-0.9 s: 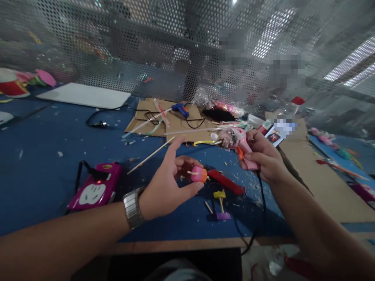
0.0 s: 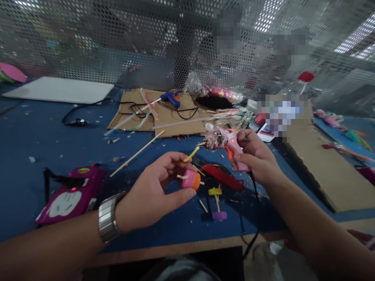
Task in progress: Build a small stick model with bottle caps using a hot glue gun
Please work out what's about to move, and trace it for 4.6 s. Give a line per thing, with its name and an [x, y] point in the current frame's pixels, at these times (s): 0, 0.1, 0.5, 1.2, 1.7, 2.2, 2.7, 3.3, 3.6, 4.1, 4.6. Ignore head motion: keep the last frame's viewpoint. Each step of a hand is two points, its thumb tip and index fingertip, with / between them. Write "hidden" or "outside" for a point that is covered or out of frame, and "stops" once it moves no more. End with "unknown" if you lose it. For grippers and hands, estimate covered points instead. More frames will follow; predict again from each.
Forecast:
pink hot glue gun: [229, 141] [229, 141] [233, 137] [234, 136] [232, 138] [232, 138] [232, 139] [232, 140] [232, 140] [233, 136] [237, 133]
pink and orange bottle cap wheel on a stick: [191, 180] [190, 179] [188, 173] [188, 173] [188, 173] [189, 175] [188, 175] [187, 171] stops
yellow rubber band: [192, 154] [191, 153] [189, 151] [187, 146] [189, 148] [192, 152] [192, 156] [186, 159] [184, 159] [188, 149] [187, 148]
left hand: [196, 191]/[190, 164] [195, 189]/[188, 162] [193, 183]/[185, 158] [193, 181]/[187, 160] [192, 182]/[187, 160] [192, 183]/[189, 164] [190, 182]/[187, 166] [189, 179]/[187, 157] [190, 178]/[187, 154] stops
right hand: [231, 157]/[241, 142] [231, 156]/[243, 142] [233, 154]/[248, 140] [235, 153]/[248, 140] [233, 155]/[248, 141] [233, 155]/[247, 143] [232, 156]/[248, 143] [231, 162]/[251, 144] [231, 162]/[251, 145] [231, 156]/[251, 141] [235, 152]/[251, 138]

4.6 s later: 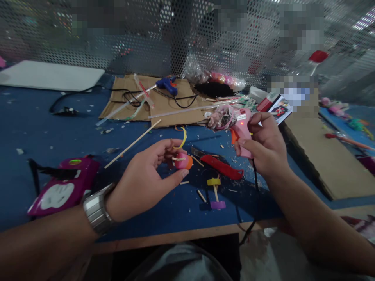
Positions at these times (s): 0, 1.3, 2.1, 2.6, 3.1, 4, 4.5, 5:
pink hot glue gun: [237, 122] [245, 119] [246, 146] [241, 154] [243, 154] [244, 159] stops
pink and orange bottle cap wheel on a stick: [183, 161] [176, 151] [180, 155] [179, 155] [177, 156] [181, 160] stops
left hand: [189, 169]/[183, 145] [184, 160]/[175, 144] [187, 165]/[182, 147] [185, 164]/[178, 147] [185, 165]/[175, 149] [184, 170]/[181, 156] stops
right hand: [234, 141]/[252, 126] [249, 143]/[243, 138] [233, 162]/[222, 153] [222, 172]/[213, 157] [232, 172]/[214, 153] [224, 177]/[209, 158] [223, 176]/[208, 160] [223, 176]/[207, 161]

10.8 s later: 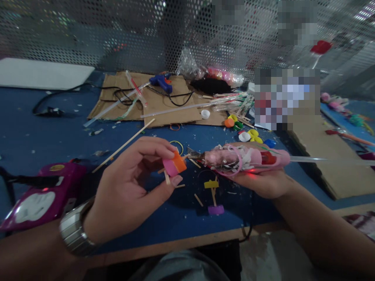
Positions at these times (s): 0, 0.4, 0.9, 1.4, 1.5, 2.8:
pink hot glue gun: [246, 159] [245, 159] [244, 158] [242, 152] [243, 150] [244, 110]
pink and orange bottle cap wheel on a stick: [174, 164] [174, 163] [174, 164] [175, 164] [174, 163] [171, 156]
left hand: [178, 175]/[174, 160] [177, 174]/[173, 160] [177, 174]/[174, 158] [177, 175]/[173, 160] [177, 175]/[173, 160] [175, 160]/[171, 149]
right hand: [223, 176]/[208, 160] [222, 174]/[207, 158] [222, 174]/[204, 160] [219, 167]/[207, 151] [219, 163]/[208, 146] [213, 121]/[212, 120]

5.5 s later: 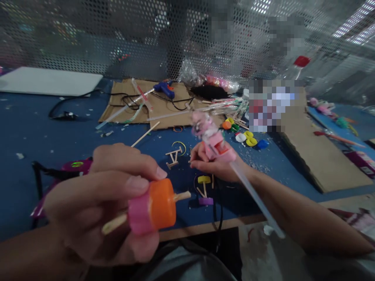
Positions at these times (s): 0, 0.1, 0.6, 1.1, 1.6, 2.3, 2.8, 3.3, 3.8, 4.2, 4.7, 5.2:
pink hot glue gun: [214, 142] [228, 131] [247, 124] [239, 130] [240, 132] [240, 134] [237, 133] [236, 133] [238, 133] [240, 134] [246, 140] [241, 141]
pink and orange bottle cap wheel on a stick: hidden [164, 192] [179, 151] [181, 153] [183, 159] [185, 161] stops
short wooden stick: hidden [192, 155] [200, 148] [204, 149] [207, 156] [207, 161] [205, 161] [206, 160] [209, 159] [210, 156] [207, 156] [201, 158]
right hand: [191, 165]/[206, 164] [195, 158]/[214, 156] [200, 150]/[221, 149] [197, 151]/[218, 151] [200, 157]/[217, 155] [196, 166]/[218, 159] [194, 164]/[216, 158] [192, 164]/[214, 157] [195, 163]/[216, 157] [197, 164]/[217, 159] [200, 165]/[219, 161] [195, 168]/[217, 163]

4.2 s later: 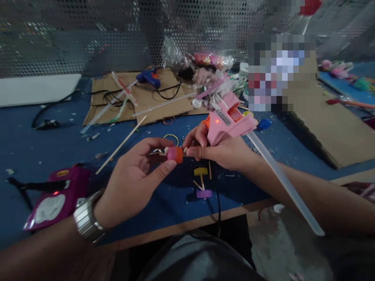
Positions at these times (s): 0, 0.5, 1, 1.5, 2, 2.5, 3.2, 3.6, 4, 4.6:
pink hot glue gun: [229, 117] [235, 124] [230, 125] [227, 125] stops
left hand: [181, 158]/[172, 146] [180, 162]/[173, 148] [179, 165]/[176, 149] stops
right hand: [179, 160]/[207, 150] [182, 160]/[209, 152] [179, 164]/[207, 154] [178, 167]/[206, 154] [177, 168]/[206, 155] [177, 166]/[206, 154] stops

